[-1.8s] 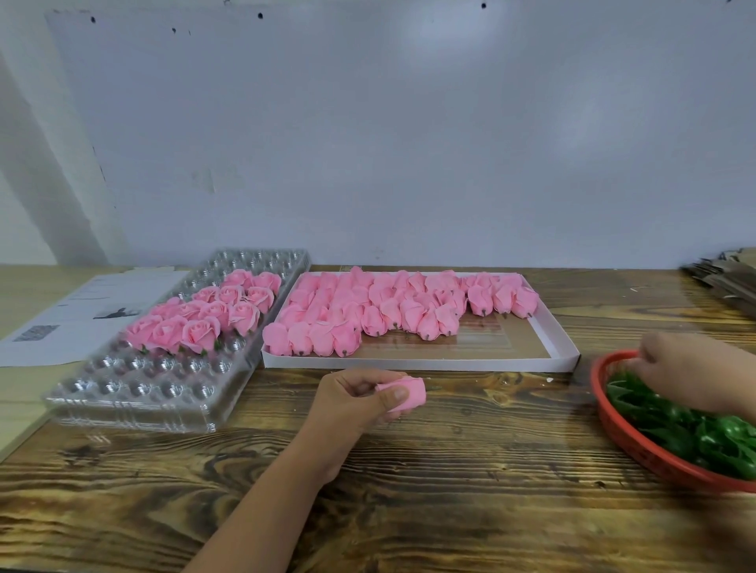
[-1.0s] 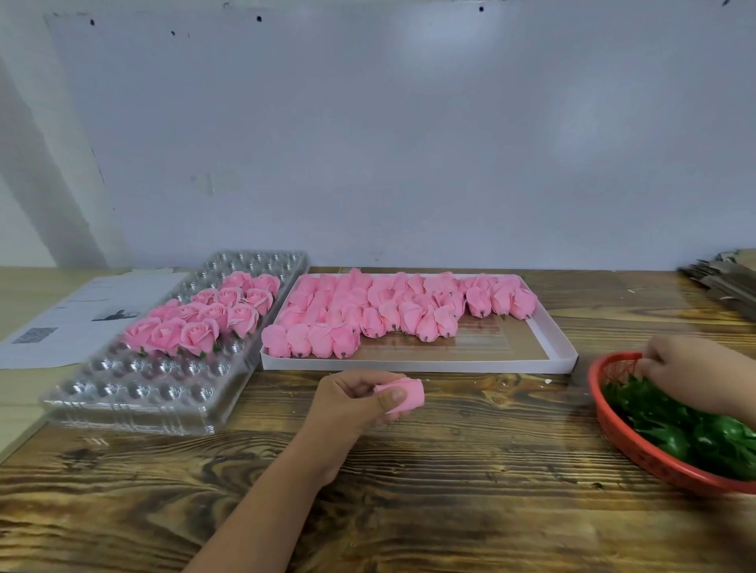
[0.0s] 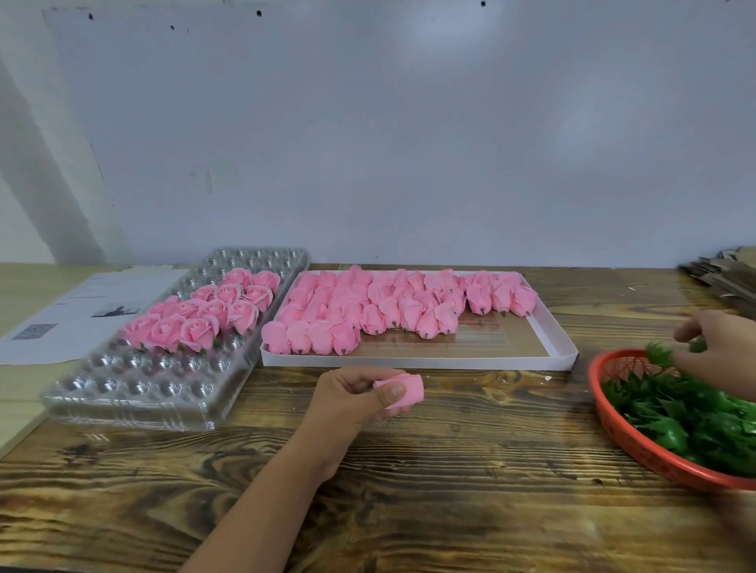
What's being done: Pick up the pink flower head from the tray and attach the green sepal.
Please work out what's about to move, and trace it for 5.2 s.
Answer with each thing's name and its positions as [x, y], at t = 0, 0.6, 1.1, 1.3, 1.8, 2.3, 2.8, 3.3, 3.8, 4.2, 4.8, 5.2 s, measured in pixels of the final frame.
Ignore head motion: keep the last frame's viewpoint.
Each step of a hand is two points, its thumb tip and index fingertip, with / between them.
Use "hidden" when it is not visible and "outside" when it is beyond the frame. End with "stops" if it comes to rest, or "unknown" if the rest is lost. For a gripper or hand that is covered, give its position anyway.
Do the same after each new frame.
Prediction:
green sepal: [697, 345] [634, 332] [494, 354] [464, 378] [448, 382] [434, 382] [422, 388] [417, 389] [417, 394] [419, 397] stops
right hand: [663, 358]/[674, 346] [593, 321]/[616, 353] [466, 337]/[475, 366] [447, 349]/[448, 374] [449, 361]/[429, 376] [436, 399]/[424, 367] [421, 406]/[420, 379] [420, 405]/[414, 378] [427, 397]/[421, 391] [429, 399]/[426, 403] [435, 399]/[425, 401] [437, 399]/[434, 410]

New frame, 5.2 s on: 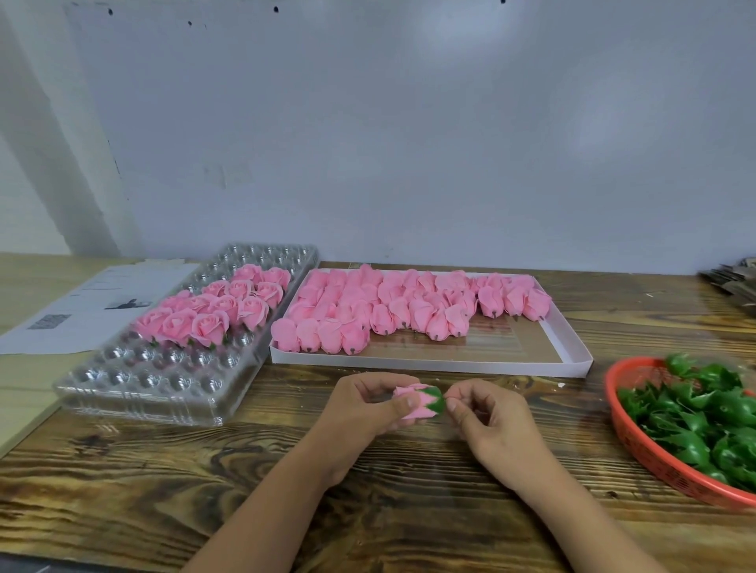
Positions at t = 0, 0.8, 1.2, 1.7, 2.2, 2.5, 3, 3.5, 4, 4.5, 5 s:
pink rose head: [415, 402] [413, 405] [419, 390] [426, 390] [428, 394] [410, 409] [426, 392] [421, 405] [427, 393] [427, 400] [440, 385]
left hand: [423, 394]/[428, 380] [423, 401]/[425, 388] [435, 407]/[430, 366] [439, 404]/[434, 375] [441, 405]/[432, 364] [442, 376]/[451, 374] [460, 417]/[452, 380] [439, 387]/[445, 381] [452, 407]/[453, 377] [415, 368]/[444, 364] [416, 361]/[448, 359]
right hand: [447, 403]/[444, 414] [439, 423]/[433, 400] [420, 415]/[424, 389] [418, 419]/[406, 395] [412, 416]/[400, 406] [400, 437]/[396, 429] [421, 414]/[409, 408] [410, 425]/[404, 419] [421, 413]/[408, 407] [412, 423]/[413, 415] [420, 409]/[415, 397]

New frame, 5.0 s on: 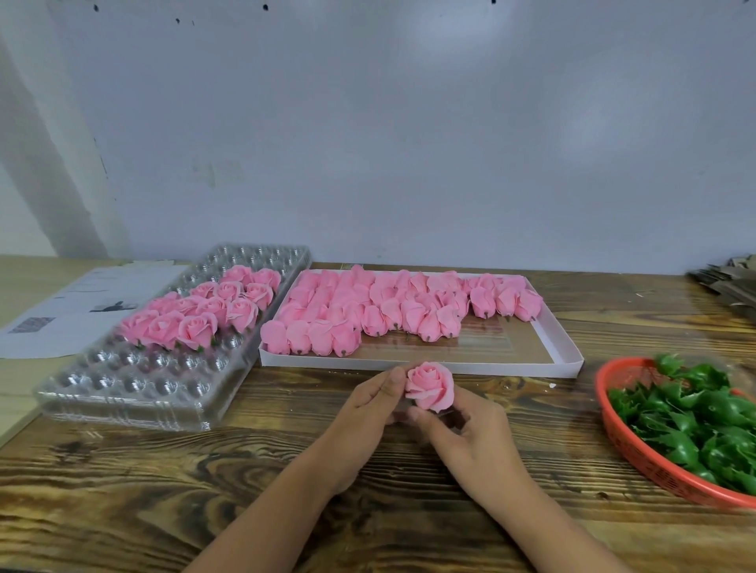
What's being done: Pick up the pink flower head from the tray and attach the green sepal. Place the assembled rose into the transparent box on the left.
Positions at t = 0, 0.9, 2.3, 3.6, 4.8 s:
pink rose head: [430, 386] [406, 409] [418, 388] [223, 325] [232, 327]
left hand: [406, 363]/[439, 360] [451, 424]/[445, 407] [428, 411]/[424, 374] [238, 335]/[223, 335] [235, 335]/[223, 338]
right hand: [410, 411]/[405, 399] [407, 431]/[409, 436] [400, 424]/[403, 395] [435, 401]/[429, 379] [437, 404]/[426, 384]

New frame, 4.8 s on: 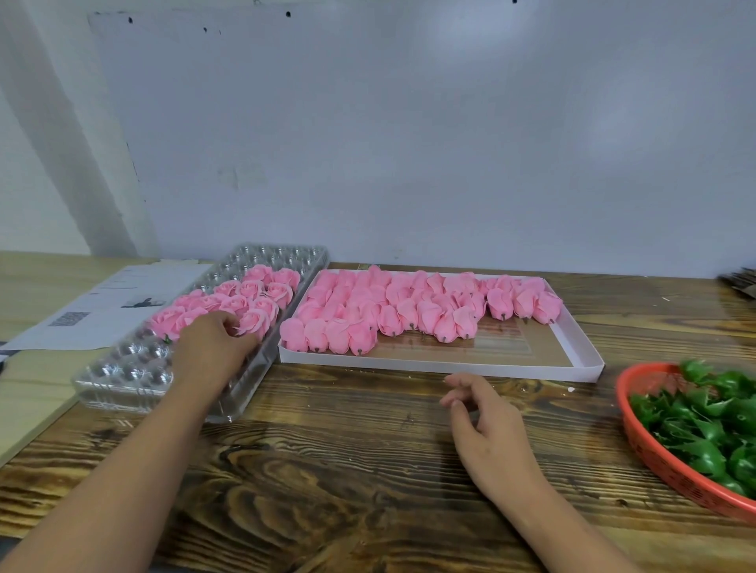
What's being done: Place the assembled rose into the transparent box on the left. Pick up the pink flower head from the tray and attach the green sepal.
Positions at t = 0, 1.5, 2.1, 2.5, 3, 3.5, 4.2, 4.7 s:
pink rose head: [465, 323] [465, 323] [465, 323] [465, 323] [460, 321] [465, 319] [449, 329] [397, 359]
left hand: [256, 332]/[245, 334] [364, 388]/[361, 391] [364, 387]/[361, 390] [362, 384]/[360, 389] [363, 383]/[361, 387] [361, 383]/[359, 387] [367, 380]/[367, 385] [441, 349]/[448, 351]
right hand: [452, 404]/[441, 384] [642, 372]/[640, 349] [624, 356]/[630, 341] [475, 322]/[485, 335] [464, 326]/[474, 331] [467, 326]/[476, 330] [451, 335]/[450, 335] [401, 381]/[393, 367]

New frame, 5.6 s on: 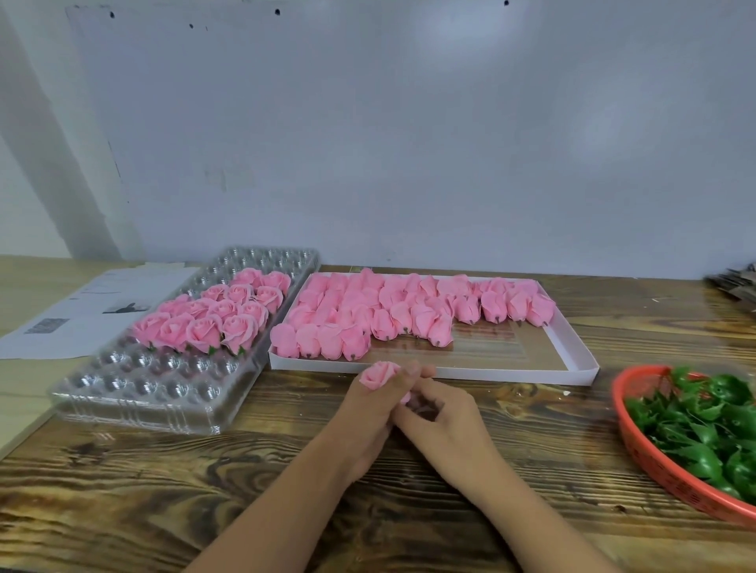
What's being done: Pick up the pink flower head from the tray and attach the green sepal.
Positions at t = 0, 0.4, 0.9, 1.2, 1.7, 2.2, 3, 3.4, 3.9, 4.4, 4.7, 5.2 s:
pink rose head: [384, 379] [386, 387] [382, 381] [381, 381] [401, 384] [416, 393] [408, 386] stops
left hand: [427, 361]/[435, 370] [422, 373]/[445, 384] [411, 357]/[431, 372] [408, 348]/[435, 370] [429, 386]/[424, 373] [423, 400]/[421, 381] [417, 379]/[417, 365] stops
right hand: [390, 401]/[380, 393] [392, 415]/[385, 424] [384, 405]/[380, 389] [384, 406]/[377, 412] [413, 376]/[405, 410] [421, 378]/[429, 419] [728, 470]/[713, 431] [667, 433]/[685, 438] [663, 445]/[670, 445] [683, 443]/[693, 444] [705, 432]/[714, 437] [707, 391]/[688, 382]

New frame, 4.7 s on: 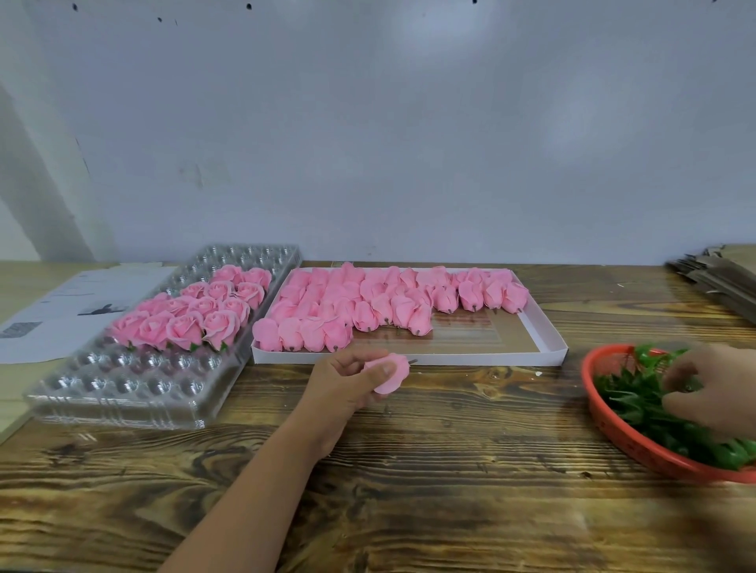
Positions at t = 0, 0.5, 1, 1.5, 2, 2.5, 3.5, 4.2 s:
pink rose head: [389, 372] [388, 372] [388, 373] [388, 373] [389, 373] [389, 373] [388, 374] [398, 385]
green sepal: hidden hidden hidden hidden hidden [618, 346] [440, 367] [421, 371]
left hand: [394, 365]/[396, 354] [396, 363]/[398, 352] [396, 363]/[398, 353] [398, 365]/[398, 354] [397, 366]/[399, 356] [398, 364]/[399, 354] [397, 364]/[398, 355] [406, 378]/[409, 367]
right hand: [660, 402]/[668, 405] [661, 364]/[646, 357] [668, 380]/[684, 364] [626, 394]/[623, 361] [625, 397]/[626, 392] [614, 332]/[604, 316] [435, 376]/[425, 354] [420, 381]/[412, 358]

